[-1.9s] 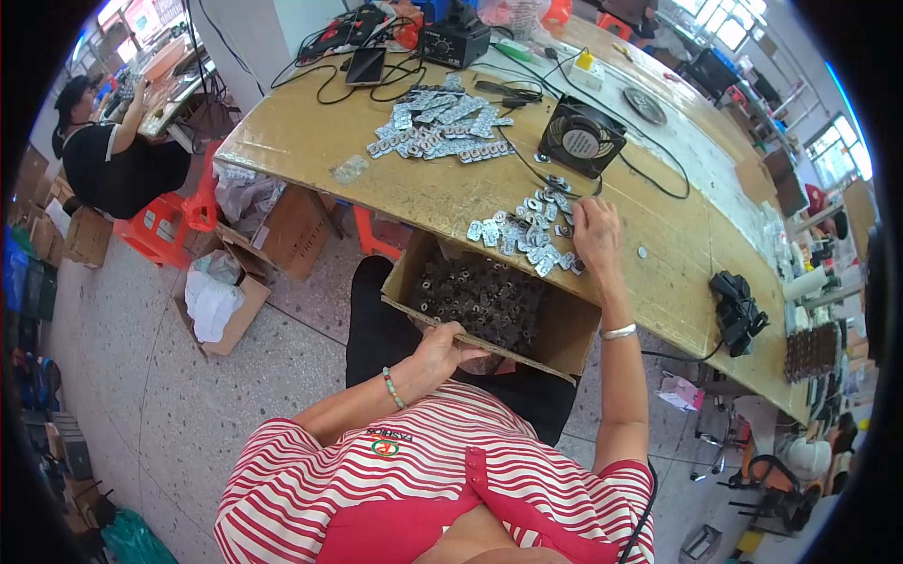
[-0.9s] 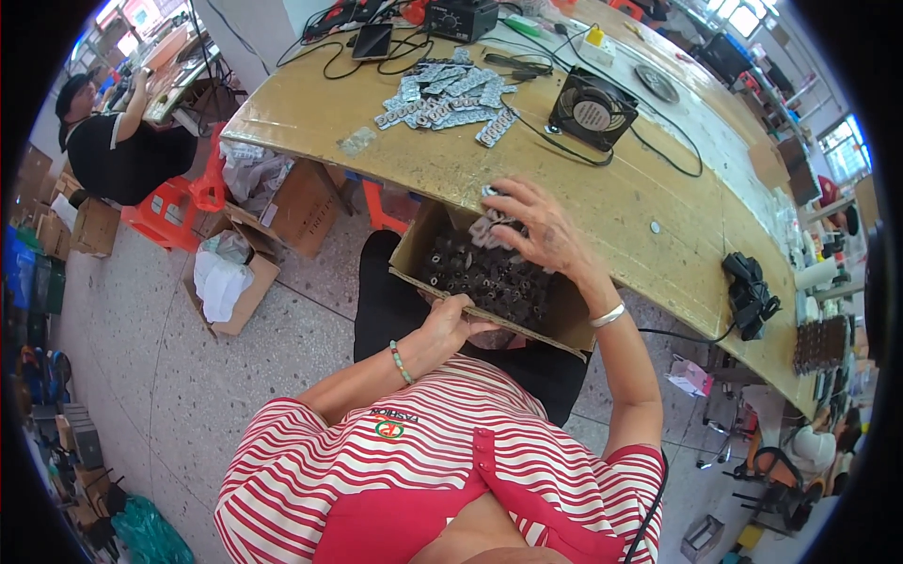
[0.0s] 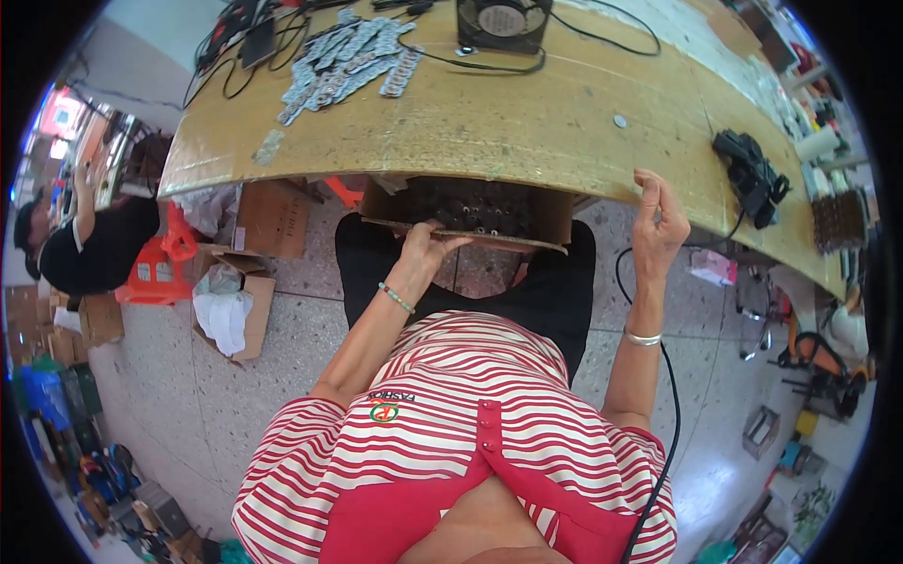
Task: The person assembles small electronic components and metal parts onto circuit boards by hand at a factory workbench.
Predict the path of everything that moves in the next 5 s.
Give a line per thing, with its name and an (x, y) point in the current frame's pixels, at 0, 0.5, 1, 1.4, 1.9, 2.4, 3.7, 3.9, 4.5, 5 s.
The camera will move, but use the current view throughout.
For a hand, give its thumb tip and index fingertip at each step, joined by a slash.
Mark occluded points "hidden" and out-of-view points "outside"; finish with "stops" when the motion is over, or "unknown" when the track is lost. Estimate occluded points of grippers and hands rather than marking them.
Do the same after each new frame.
open cardboard box of small parts: (468, 214) (476, 209) (487, 208) stops
strip of small circuit boards: (401, 72) (401, 72) (401, 72) (401, 72) (401, 72) (398, 88) (489, 140) (486, 142) (493, 137) (497, 138)
left hand: (438, 222)/(448, 218) (439, 203)/(452, 201) (445, 205)/(455, 207) (419, 204)/(418, 216) (385, 78)/(374, 75) (400, 100)/(386, 99) (479, 141)/(477, 127) (476, 142)/(473, 131) (485, 143)/(477, 137) (496, 142)/(498, 149)
right hand: (651, 181)/(645, 177) (661, 176)/(660, 173) (623, 123)/(631, 121) (620, 116)/(626, 114) (620, 117)/(622, 115) (619, 117)/(622, 114) (531, 119)/(522, 123) (527, 123)/(518, 128) (519, 115)/(516, 128) (521, 115)/(520, 132)

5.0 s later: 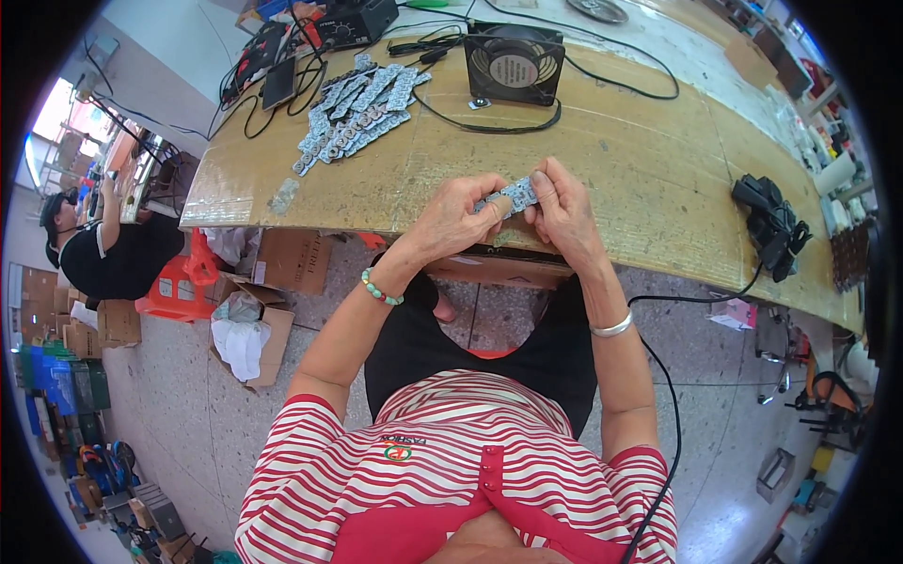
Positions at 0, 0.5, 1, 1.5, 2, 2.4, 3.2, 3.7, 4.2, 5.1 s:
left hand: (506, 205)/(509, 212) (517, 209)/(517, 214) (498, 212)/(511, 192) (499, 209)/(509, 189) (501, 206)/(509, 186) (515, 196)/(513, 199) stops

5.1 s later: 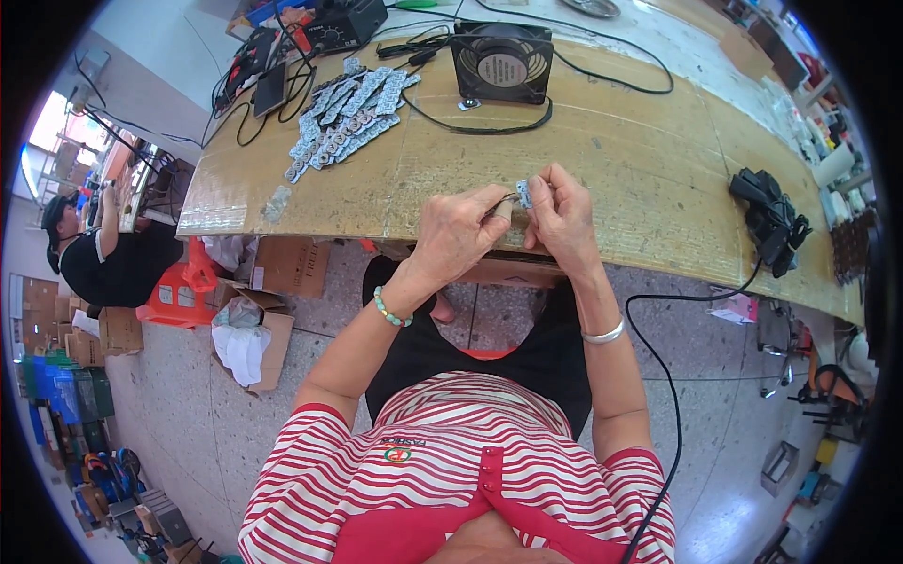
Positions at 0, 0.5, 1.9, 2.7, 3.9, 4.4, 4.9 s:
strip of small circuit boards: (511, 197) (488, 185) (496, 187) (510, 198) (502, 184) (491, 178) (486, 175)
left hand: (500, 218)/(507, 196) (497, 196)/(498, 194) (509, 198)/(510, 204) (501, 216)/(505, 199) (521, 199)/(513, 208) (510, 192)/(500, 203) (509, 193)/(501, 204)
right hand: (531, 181)/(532, 198) (534, 176)/(532, 196) (525, 182)/(526, 201) (533, 179)/(530, 196) (535, 176)/(534, 195) (526, 171)/(526, 187) (561, 155)/(558, 177)

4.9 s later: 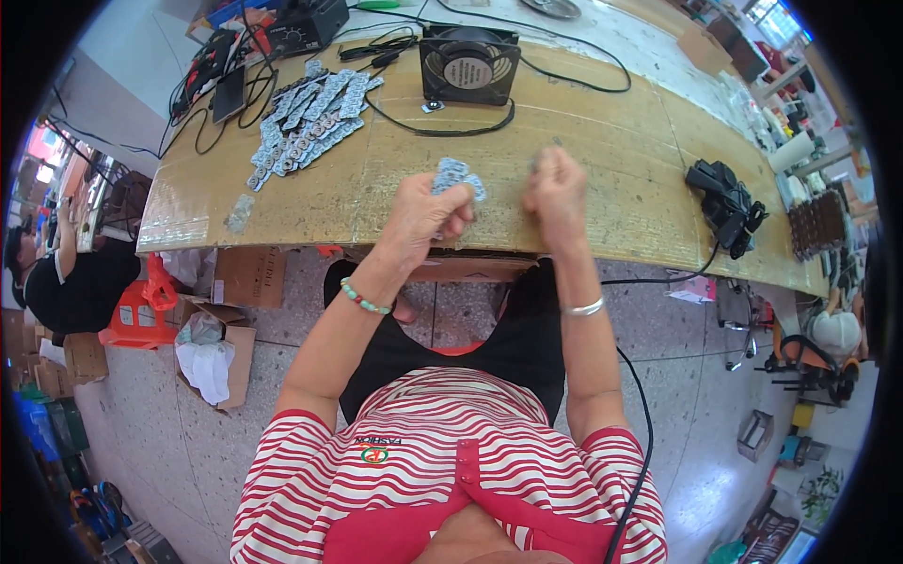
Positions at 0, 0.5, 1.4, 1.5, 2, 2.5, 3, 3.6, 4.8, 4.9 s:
strip of small circuit boards: (454, 178) (495, 161) (513, 163) (498, 159) (498, 161) (504, 159) (503, 161) (502, 158) (482, 180) (478, 183)
round metal dish: (550, 6) (550, 6) (550, 6) (550, 6) (550, 6) (550, 3) (545, 2) (572, 24) (582, 33) (582, 33)
left hand: (477, 195)/(469, 206) (514, 169)/(511, 176) (500, 155)/(513, 168) (500, 153)/(513, 165) (503, 157)/(515, 168) (502, 158)/(514, 172) (502, 160)/(516, 170) (503, 154)/(516, 168) (484, 169)/(498, 179) (481, 174)/(495, 184)
right hand: (525, 156)/(523, 177) (543, 148)/(533, 163) (556, 27)/(554, 25) (564, 27)/(562, 27) (534, 24)/(549, 25) (561, 8)/(571, 13) (555, 13)/(567, 17) (588, 32)/(600, 40) (537, 158)/(543, 153) (533, 158)/(541, 155)

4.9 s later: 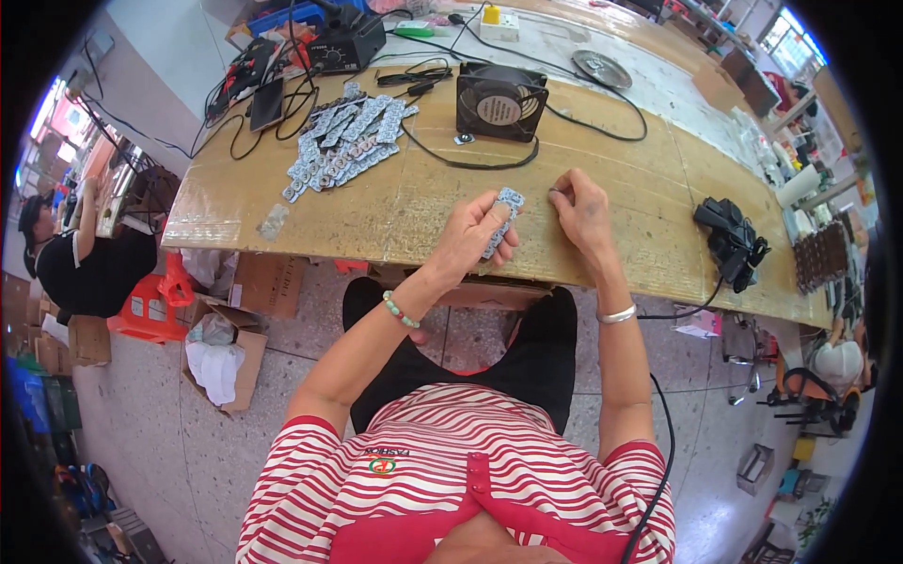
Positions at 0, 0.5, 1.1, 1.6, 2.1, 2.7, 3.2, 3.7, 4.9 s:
strip of small circuit boards: (504, 214) (501, 216) (514, 230) (516, 234) (519, 238) (511, 234) (514, 230) (506, 231) (490, 206)
left hand: (507, 206)/(518, 217) (504, 212)/(514, 220) (517, 230)/(518, 244) (518, 238)/(517, 252) (520, 242)/(514, 255) (515, 245)/(513, 256) (510, 244)/(513, 232) (504, 238)/(503, 229) (502, 216)/(498, 222)
right hand: (553, 193)/(560, 191) (543, 201)/(537, 198) (537, 218)/(529, 212) (538, 222)/(531, 227) (536, 224)/(532, 233) (530, 212)/(527, 233) (533, 214)/(529, 227) (531, 215)/(528, 229) (554, 191)/(552, 204)

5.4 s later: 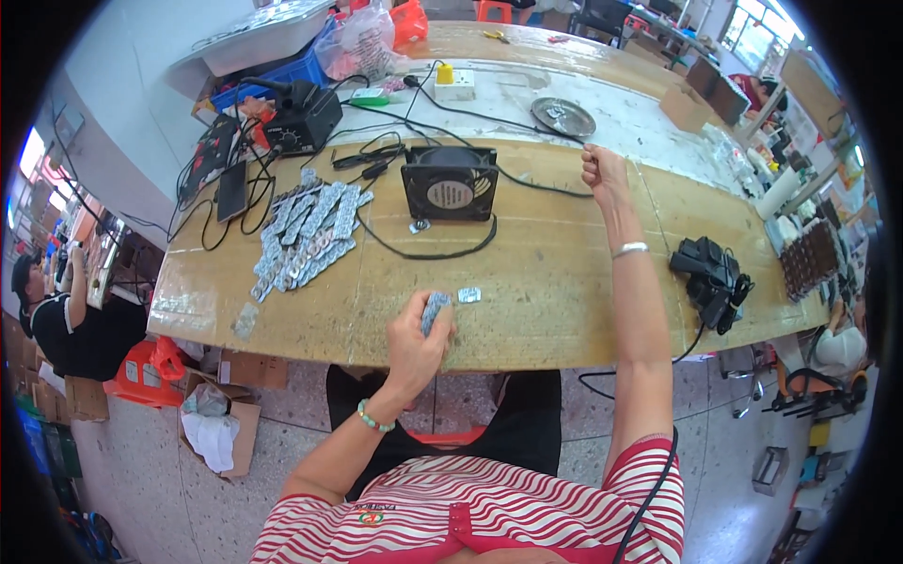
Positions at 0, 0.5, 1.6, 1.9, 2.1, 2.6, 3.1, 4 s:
strip of small circuit boards: (433, 310) (433, 319) (404, 336) (403, 344) (413, 344) (424, 344) (428, 337) (436, 339)
left hand: (448, 311)/(447, 304) (447, 316)/(445, 306) (426, 338)/(426, 336) (423, 345)/(422, 344) (432, 349)/(431, 349) (444, 346)/(442, 348) (448, 343)/(448, 345) (455, 347)/(454, 347)
right hand: (586, 149)/(583, 147) (558, 128)/(569, 121) (445, 331)/(445, 334) (466, 338)/(448, 323) (472, 334)/(458, 325) (480, 320)/(479, 321) (471, 324)/(464, 316) (472, 333)/(471, 335)

